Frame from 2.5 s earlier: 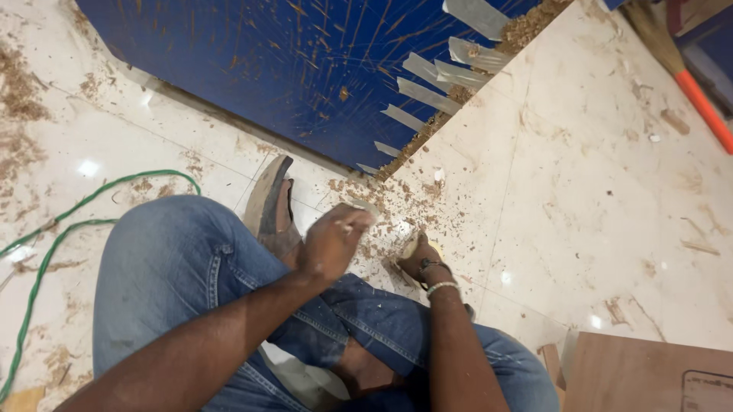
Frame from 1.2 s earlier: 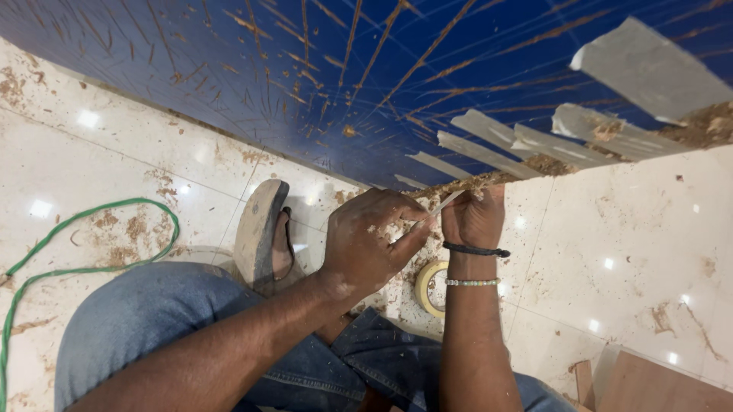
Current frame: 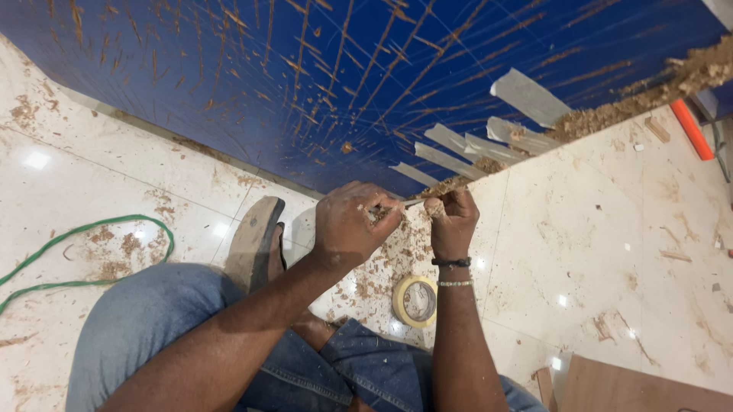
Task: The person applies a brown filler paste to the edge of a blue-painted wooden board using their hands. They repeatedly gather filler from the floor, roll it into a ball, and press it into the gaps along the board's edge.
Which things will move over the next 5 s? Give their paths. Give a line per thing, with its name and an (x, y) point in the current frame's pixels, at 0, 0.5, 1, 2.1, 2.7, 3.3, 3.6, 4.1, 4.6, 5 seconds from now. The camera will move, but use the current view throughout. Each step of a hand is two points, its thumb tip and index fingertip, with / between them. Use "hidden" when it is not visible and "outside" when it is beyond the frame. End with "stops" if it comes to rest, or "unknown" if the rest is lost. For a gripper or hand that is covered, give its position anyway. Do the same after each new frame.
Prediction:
strip of masking tape: (413, 203) (404, 202) (395, 199) (386, 194) (386, 194) (384, 194) (386, 194) (393, 195) stops
left hand: (398, 210)/(385, 206) (391, 198)/(383, 195) (392, 188)/(373, 188) (385, 182)/(357, 183) (381, 182)/(356, 186) (377, 180)/(356, 187) (374, 176)/(357, 183) stops
right hand: (429, 195)/(437, 184) (414, 202)/(440, 186) (401, 200)/(460, 185) (404, 186)/(472, 180) (400, 185)/(468, 175) (395, 182)/(468, 175) (395, 186)/(464, 169) (385, 198)/(432, 179) (388, 226)/(404, 206) (395, 204)/(443, 190)

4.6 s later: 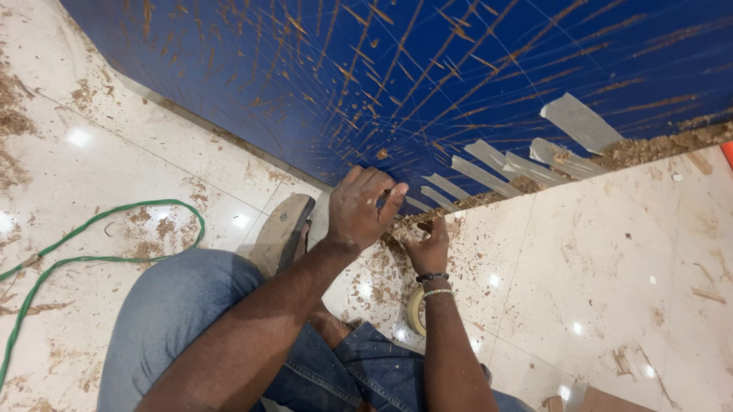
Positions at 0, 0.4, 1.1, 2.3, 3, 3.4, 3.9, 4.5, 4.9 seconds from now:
left hand: (404, 184)/(389, 189) (402, 186)/(388, 189) (404, 185)/(388, 189) (405, 231)/(384, 244) (389, 220)/(361, 228) (377, 220)/(374, 222) (374, 214)/(367, 224) (387, 234)/(384, 239) (391, 234)/(367, 247)
right hand: (409, 235)/(427, 216) (418, 213)/(469, 204) (412, 222)/(450, 202) (422, 213)/(451, 205) (438, 223)/(443, 217) (415, 239)/(421, 234) (412, 238)/(410, 223) (430, 255)/(425, 249) (435, 290)/(427, 281)

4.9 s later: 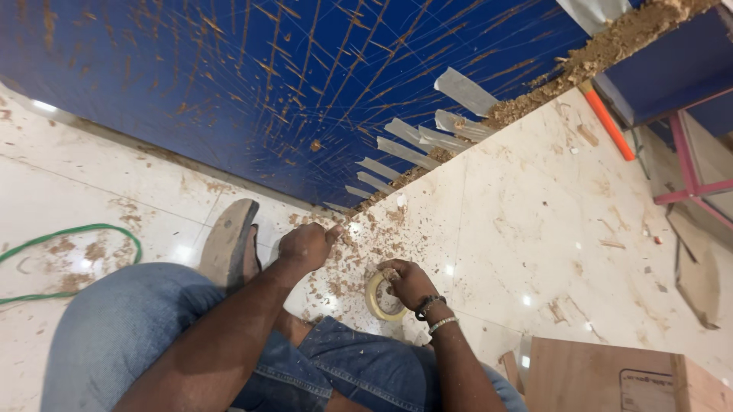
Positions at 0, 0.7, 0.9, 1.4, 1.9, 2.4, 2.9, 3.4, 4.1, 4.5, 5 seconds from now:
left hand: (339, 230)/(318, 248) (329, 244)/(310, 240) (335, 228)/(330, 245) (369, 230)/(375, 242) (403, 289)/(377, 260) (370, 238)/(369, 236) (423, 305)/(399, 260) (406, 267)/(385, 245) (408, 262)/(386, 233) (435, 359)/(417, 276) (418, 275)/(404, 243)
right hand: (389, 276)/(380, 270) (346, 292)/(333, 280) (364, 255)/(354, 250) (376, 247)/(366, 252) (412, 247)/(376, 242) (395, 273)/(362, 254) (402, 265)/(384, 244) (376, 272)/(353, 263) (360, 272)/(350, 259) (439, 251)/(390, 244) (379, 272)/(355, 257)

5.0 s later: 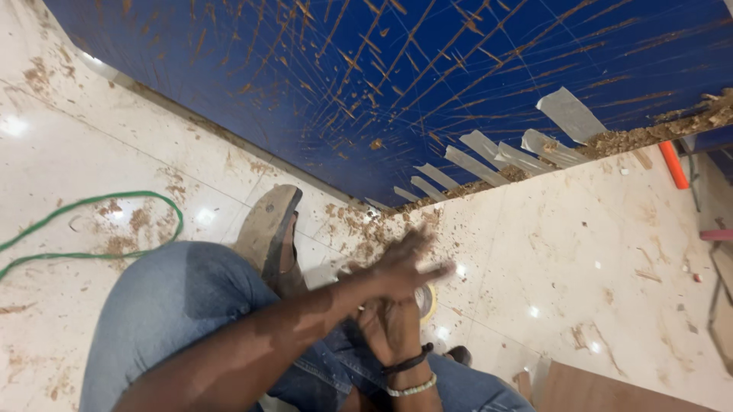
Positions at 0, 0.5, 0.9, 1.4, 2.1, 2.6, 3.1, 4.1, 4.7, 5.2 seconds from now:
roll of masking tape: (424, 301) (424, 301) (424, 301) (424, 301) (424, 301) (424, 301) (424, 301) hidden (414, 285) (457, 272)
left hand: (453, 286)/(439, 249) (449, 298)/(441, 272) (396, 251)/(427, 229) (423, 267)/(414, 266) (423, 252)/(421, 258) (438, 297)/(430, 281) (400, 242)/(408, 248) (477, 310)/(481, 237) (383, 257)/(372, 227) (450, 271)/(435, 205)
right hand: (410, 275)/(386, 256) (436, 269)/(413, 243) (374, 255)/(393, 238) (386, 281)/(397, 274) (384, 278)/(398, 254) (449, 254)/(439, 246) (406, 258)/(413, 234) (474, 269)/(436, 256) (391, 293)/(405, 284) (432, 278)/(436, 245)

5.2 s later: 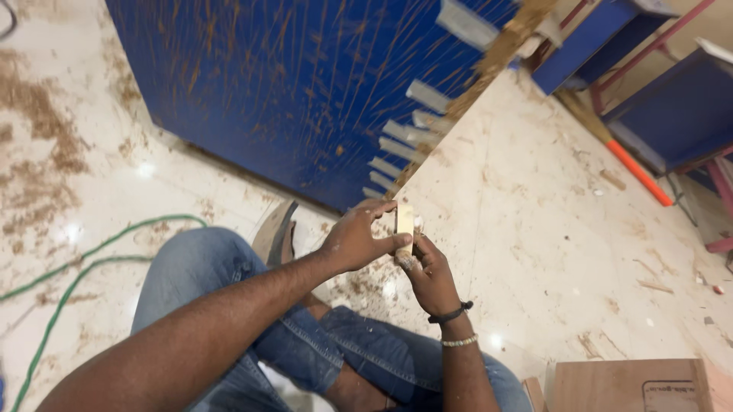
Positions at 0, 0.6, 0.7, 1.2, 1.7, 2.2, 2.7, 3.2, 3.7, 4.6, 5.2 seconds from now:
roll of masking tape: (404, 229) (484, 202) (490, 203) hidden hidden hidden hidden hidden (472, 147) (458, 169) (397, 221)
strip of masking tape: hidden hidden (475, 149) (474, 89) (472, 93) (462, 74) (456, 71) (461, 74) (478, 80) (455, 78) (455, 78)
left hand: (409, 243)/(393, 198) (475, 145)/(459, 144) (471, 136)/(454, 134) (448, 102)/(431, 98) (448, 85)/(427, 83) (451, 63)/(389, 7) (475, 88)/(406, 23) (497, 87)/(416, 28) (485, 84)/(418, 27) (336, 243)/(331, 234) (305, 243)/(299, 243)
right hand: (398, 254)/(401, 231) (500, 204)/(500, 141) (496, 189)/(484, 150) (500, 115)/(501, 107) (517, 119)/(518, 132) (494, 99)/(492, 109) (505, 100)/(501, 113) (490, 91)/(485, 84) (486, 105)/(471, 112) (448, 154)/(479, 113) (404, 233)/(431, 201)

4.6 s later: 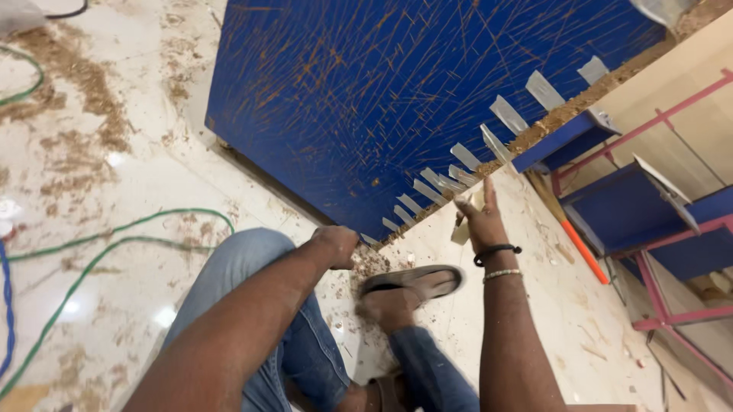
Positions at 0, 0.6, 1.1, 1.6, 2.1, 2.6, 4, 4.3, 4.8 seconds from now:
roll of masking tape: (467, 217) (409, 264) (394, 273) (379, 279) (364, 246) (343, 237) (345, 304) (386, 309) (334, 310)
left hand: (346, 264)/(341, 255) (308, 260)/(301, 260) (304, 257)/(296, 262) (391, 274)/(382, 258) (422, 227)/(429, 219) (406, 224)/(435, 208) (392, 218)/(397, 205) (391, 204)/(404, 196) (361, 264)/(376, 256)
right hand: (457, 204)/(484, 177) (408, 265)/(433, 242) (392, 275)/(417, 253) (377, 289)/(398, 256) (391, 240)/(382, 231) (377, 224)/(365, 217) (371, 286)/(369, 290) (410, 301)/(404, 303) (320, 316)/(357, 288)

